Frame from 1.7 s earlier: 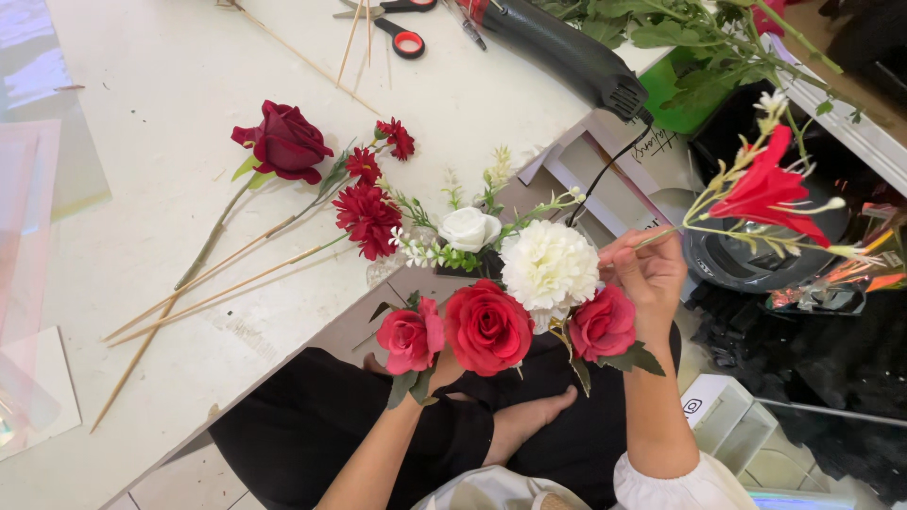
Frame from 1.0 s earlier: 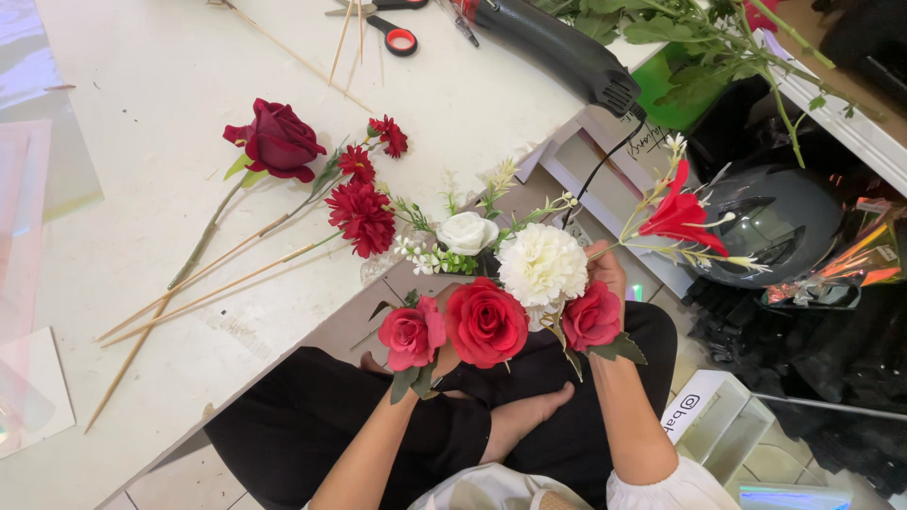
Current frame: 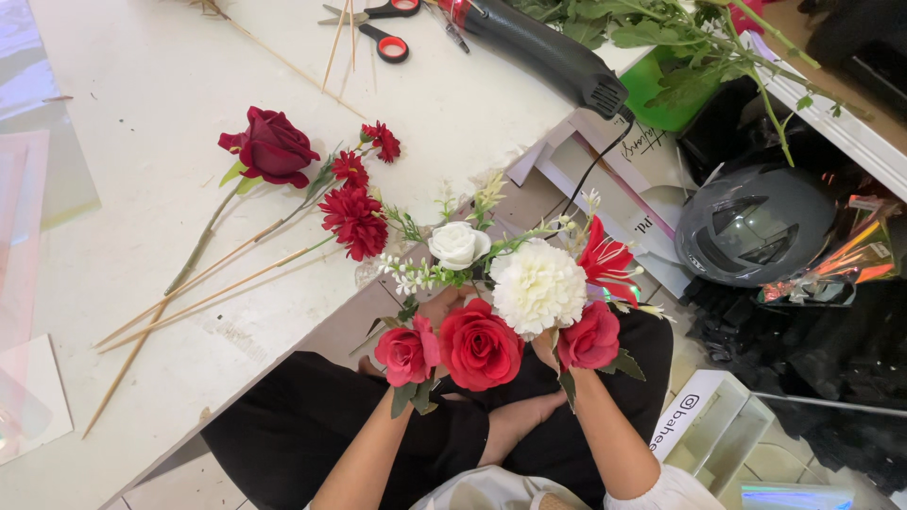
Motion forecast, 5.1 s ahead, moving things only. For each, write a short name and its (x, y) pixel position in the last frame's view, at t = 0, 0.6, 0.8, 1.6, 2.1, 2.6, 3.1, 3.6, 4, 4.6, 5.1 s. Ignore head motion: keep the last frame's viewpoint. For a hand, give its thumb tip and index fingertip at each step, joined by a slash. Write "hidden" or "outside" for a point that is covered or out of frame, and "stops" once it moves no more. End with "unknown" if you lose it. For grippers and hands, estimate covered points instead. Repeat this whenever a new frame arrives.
red and white flower arrangement in foam block: (499, 315) (505, 318) (509, 314) (533, 334) (526, 326) (556, 316) (557, 320) (563, 337) (544, 358) (583, 312) (569, 315)
red lily stem: (602, 264) (601, 277) (603, 275) (616, 279) (605, 271) (626, 256) (613, 244) (611, 243) (611, 278) (647, 246) (636, 251)
white rose sprig with greenery: (458, 248) (466, 257) (470, 250) (486, 270) (471, 271) (517, 260) (500, 258) (467, 240) (199, 229) (265, 182) (296, 181)
left hand: (468, 309)/(477, 301) (473, 326)/(472, 299) (475, 319)/(474, 292) (480, 319)/(475, 290) (471, 334)/(478, 342) (503, 365)/(512, 316) (514, 329)/(511, 322) (503, 311)/(499, 313) (368, 281)/(375, 276) (385, 262)/(390, 261) (405, 264)/(408, 261)
right hand: (519, 330)/(546, 288) (545, 296)/(558, 288) (568, 352)/(581, 326) (547, 342)/(550, 319) (529, 361)/(526, 342) (555, 321)/(538, 325) (559, 320)/(536, 324) (562, 332)/(541, 332) (565, 329)/(543, 327) (557, 333)/(537, 327) (554, 333)/(537, 321)

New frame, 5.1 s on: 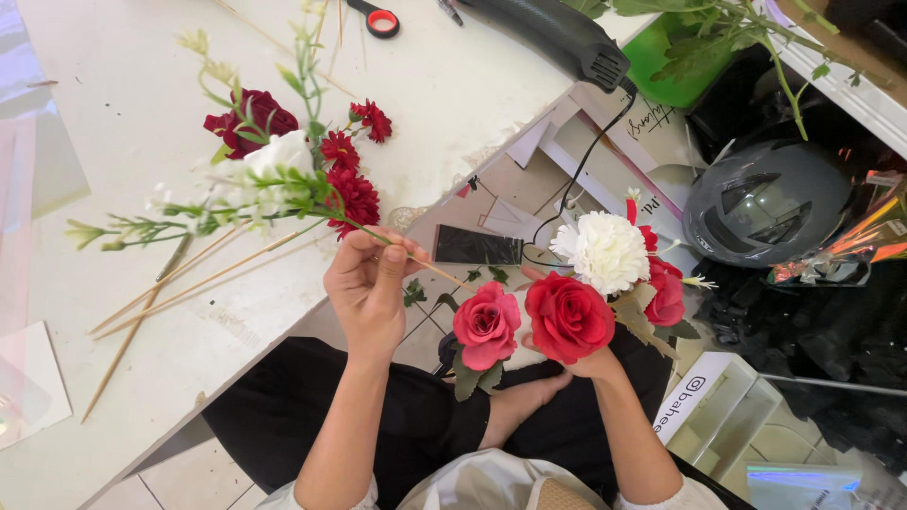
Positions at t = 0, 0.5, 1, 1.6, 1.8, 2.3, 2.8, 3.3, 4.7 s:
red and white flower arrangement in foam block: (572, 300) (573, 305) (582, 306) (589, 316) (582, 312) (545, 310) (529, 321) (526, 282) (535, 302)
red lily stem: (642, 234) (642, 243) (651, 247) (669, 253) (671, 249) (659, 273) (636, 274) (627, 256) (645, 276)
white rose sprig with greenery: (279, 166) (355, 177) (370, 180) (401, 213) (466, 263) (447, 257) (441, 275) (442, 226) (450, 241)
left hand: (396, 250)/(400, 248) (443, 258)/(447, 260) (452, 265)/(455, 265) (485, 296)/(490, 296) (498, 323)/(495, 290) (474, 296)/(476, 318) (441, 286)/(450, 274) (460, 308)/(471, 288) (448, 310)/(481, 290)
right hand: (557, 318)/(540, 306) (559, 337)/(546, 318) (547, 347)/(540, 319) (519, 356)/(519, 308) (515, 355)/(518, 304) (534, 310)/(514, 285) (510, 337)/(502, 292) (509, 333)/(516, 330) (510, 326)/(523, 273)

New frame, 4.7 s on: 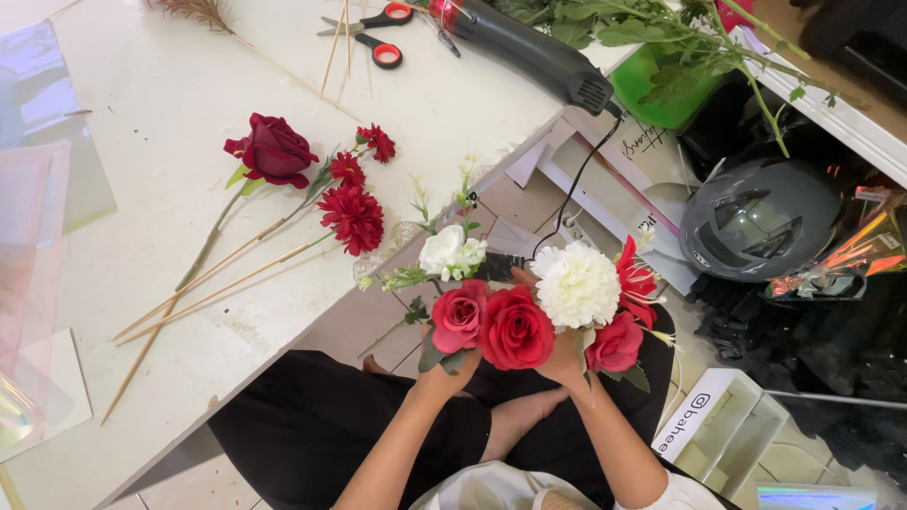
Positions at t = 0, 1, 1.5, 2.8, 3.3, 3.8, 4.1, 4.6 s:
red and white flower arrangement in foam block: (530, 309) (527, 323) (507, 316) (512, 325) (505, 352) (477, 389) (399, 442) (377, 448)
red lily stem: (633, 282) (627, 288) (615, 280) (615, 288) (607, 300) (590, 327) (514, 405) (487, 406)
white rose sprig with greenery: (448, 252) (439, 282) (413, 271) (416, 282) (399, 320) (364, 364) (231, 451) (207, 468)
left hand: (446, 318)/(478, 299) (510, 343)/(503, 289) (483, 344)/(488, 314) (482, 339)/(491, 299) (482, 362)/(485, 327) (447, 403)/(451, 322) (405, 412)/(390, 358) (381, 428)/(368, 371)
right hand: (505, 331)/(517, 280) (553, 306)/(514, 292) (565, 291)/(587, 301) (572, 341)/(570, 322) (576, 305)/(602, 308) (499, 337)/(488, 293) (417, 317)/(406, 299) (317, 270)/(294, 267)

